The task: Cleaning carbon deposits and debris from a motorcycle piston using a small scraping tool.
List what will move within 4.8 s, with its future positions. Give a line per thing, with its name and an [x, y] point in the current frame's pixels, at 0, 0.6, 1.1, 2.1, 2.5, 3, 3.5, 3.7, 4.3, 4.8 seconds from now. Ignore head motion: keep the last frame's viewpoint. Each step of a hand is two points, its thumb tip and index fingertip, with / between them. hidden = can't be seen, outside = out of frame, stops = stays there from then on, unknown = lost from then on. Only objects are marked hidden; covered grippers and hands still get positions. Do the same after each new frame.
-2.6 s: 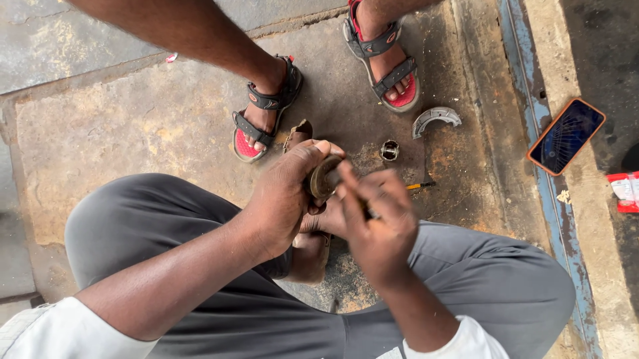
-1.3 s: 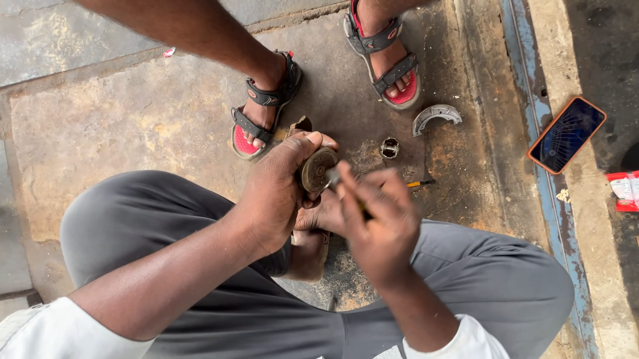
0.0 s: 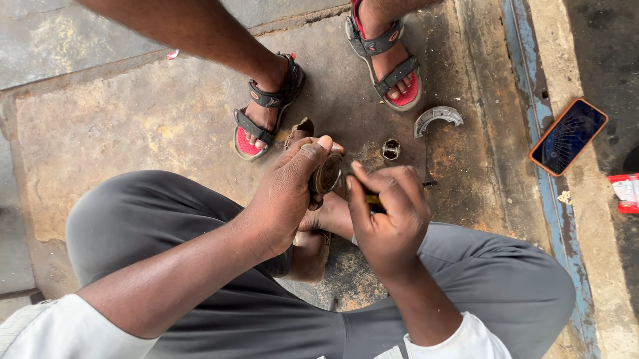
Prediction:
yellow utility knife: [369, 198] [361, 208] [363, 217] [359, 218] [376, 200] [378, 197] [378, 197] [372, 200] [369, 203] [370, 205]
right hand: [351, 178]/[358, 167] [339, 190]/[346, 175] [340, 191]/[345, 178] [337, 198]/[343, 182] [354, 178]/[363, 171] [357, 174]/[367, 166] [354, 179]/[362, 170] [350, 183]/[357, 174] stops

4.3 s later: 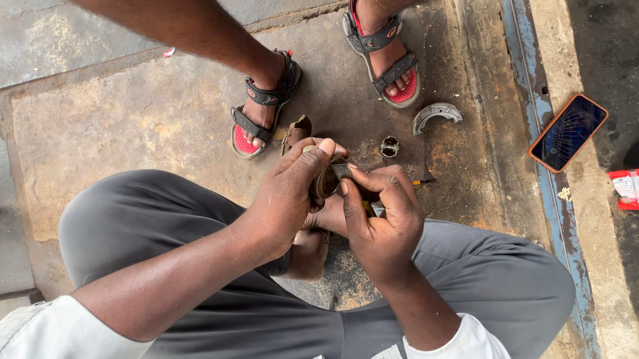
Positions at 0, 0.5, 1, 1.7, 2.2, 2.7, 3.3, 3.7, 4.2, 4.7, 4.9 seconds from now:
round carbon-coated metal piston: [327, 177] [326, 178] [327, 178] [329, 176] [329, 177] [328, 177] [323, 178] [350, 231] [325, 217] stops
yellow utility knife: [366, 202] [367, 204] [366, 205] [366, 205] [364, 206] [364, 208] [359, 210] [366, 205] [337, 191] stops
left hand: [318, 145]/[340, 155] [321, 147]/[340, 158] [320, 147]/[340, 156] [321, 146]/[342, 158] [322, 144]/[340, 159] [320, 145]/[341, 159] [324, 149]/[340, 159] [368, 218]/[377, 224] [340, 191]/[364, 213] [339, 187]/[359, 209] [339, 186]/[357, 207]
right hand: [345, 183]/[352, 174] [345, 183]/[353, 174] [344, 184]/[352, 175] [345, 184]/[353, 175] [342, 182]/[350, 175] [342, 184]/[351, 177] [358, 175]/[365, 167] [394, 158]/[397, 147] [598, 208]/[600, 198] [578, 197]/[585, 185] [579, 193]/[585, 187]

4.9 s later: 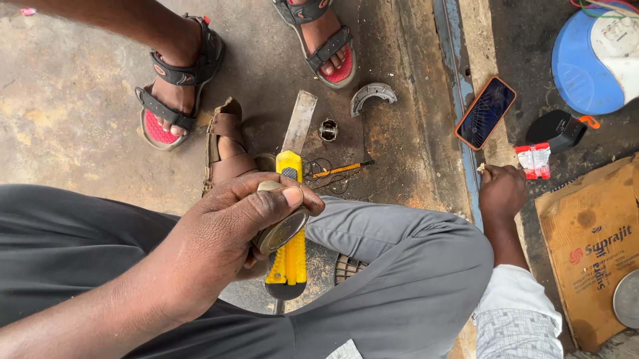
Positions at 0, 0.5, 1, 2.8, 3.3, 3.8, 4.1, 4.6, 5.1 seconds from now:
round carbon-coated metal piston: [279, 224] [276, 222] [271, 214] hidden hidden hidden hidden [284, 177] [274, 174]
yellow utility knife: [290, 191] [286, 193] [282, 194] hidden [314, 144] [338, 146] [324, 144] [325, 151] [334, 207]
left hand: [292, 189]/[313, 210] [286, 187]/[311, 210] [274, 177]/[300, 193] unknown
right hand: [484, 172]/[487, 166] [508, 173]/[506, 173] [497, 233]/[482, 230] unknown

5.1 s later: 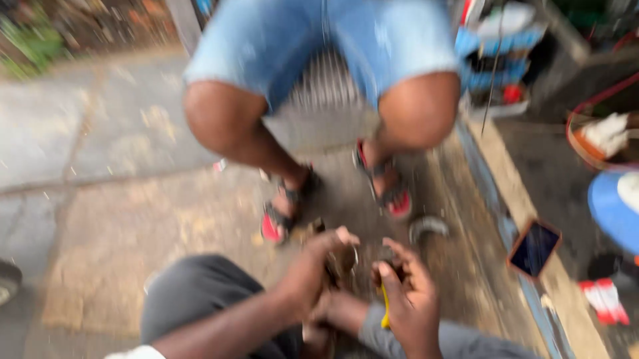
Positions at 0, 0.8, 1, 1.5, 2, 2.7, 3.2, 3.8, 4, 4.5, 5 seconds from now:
round carbon-coated metal piston: [340, 261] [342, 249] [340, 249] [339, 244] [340, 247] [340, 249] [341, 255] [341, 252] [337, 248] [336, 246] [338, 253]
yellow utility knife: [385, 299] [380, 263] [373, 270] [374, 264] [365, 280] [364, 283] [373, 278] [374, 277] [369, 274] stops
left hand: [340, 233]/[354, 243] [340, 225]/[355, 230] [339, 220]/[354, 229] [337, 214]/[348, 229] [336, 225]/[350, 227] [337, 222]/[349, 231] [341, 226]/[353, 237] [339, 224]/[352, 233] [336, 220]/[349, 229] [334, 218]/[346, 229] [337, 222]/[349, 234]
right hand: [383, 267]/[386, 245] [365, 254]/[371, 229] [356, 259]/[361, 234] [362, 253]/[366, 228] [347, 264]/[351, 241] [348, 267]/[349, 246] [358, 258]/[360, 236] [356, 258]/[360, 237] [351, 258]/[354, 237] [345, 261]/[346, 242] [348, 259]/[350, 243]

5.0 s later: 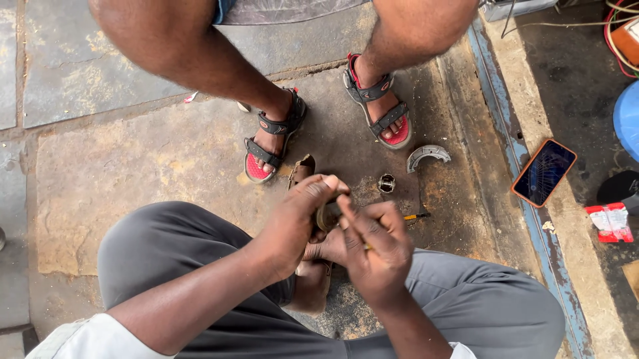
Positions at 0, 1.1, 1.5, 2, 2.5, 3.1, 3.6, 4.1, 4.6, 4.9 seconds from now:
right hand: [341, 220]/[342, 203] [340, 222]/[341, 200] [344, 219]/[346, 195] [347, 215]/[350, 191] [345, 220]/[346, 200] [336, 224]/[336, 202] [349, 215]/[352, 194] [337, 225]/[338, 204] [349, 215]/[351, 192] [349, 215]/[350, 191]

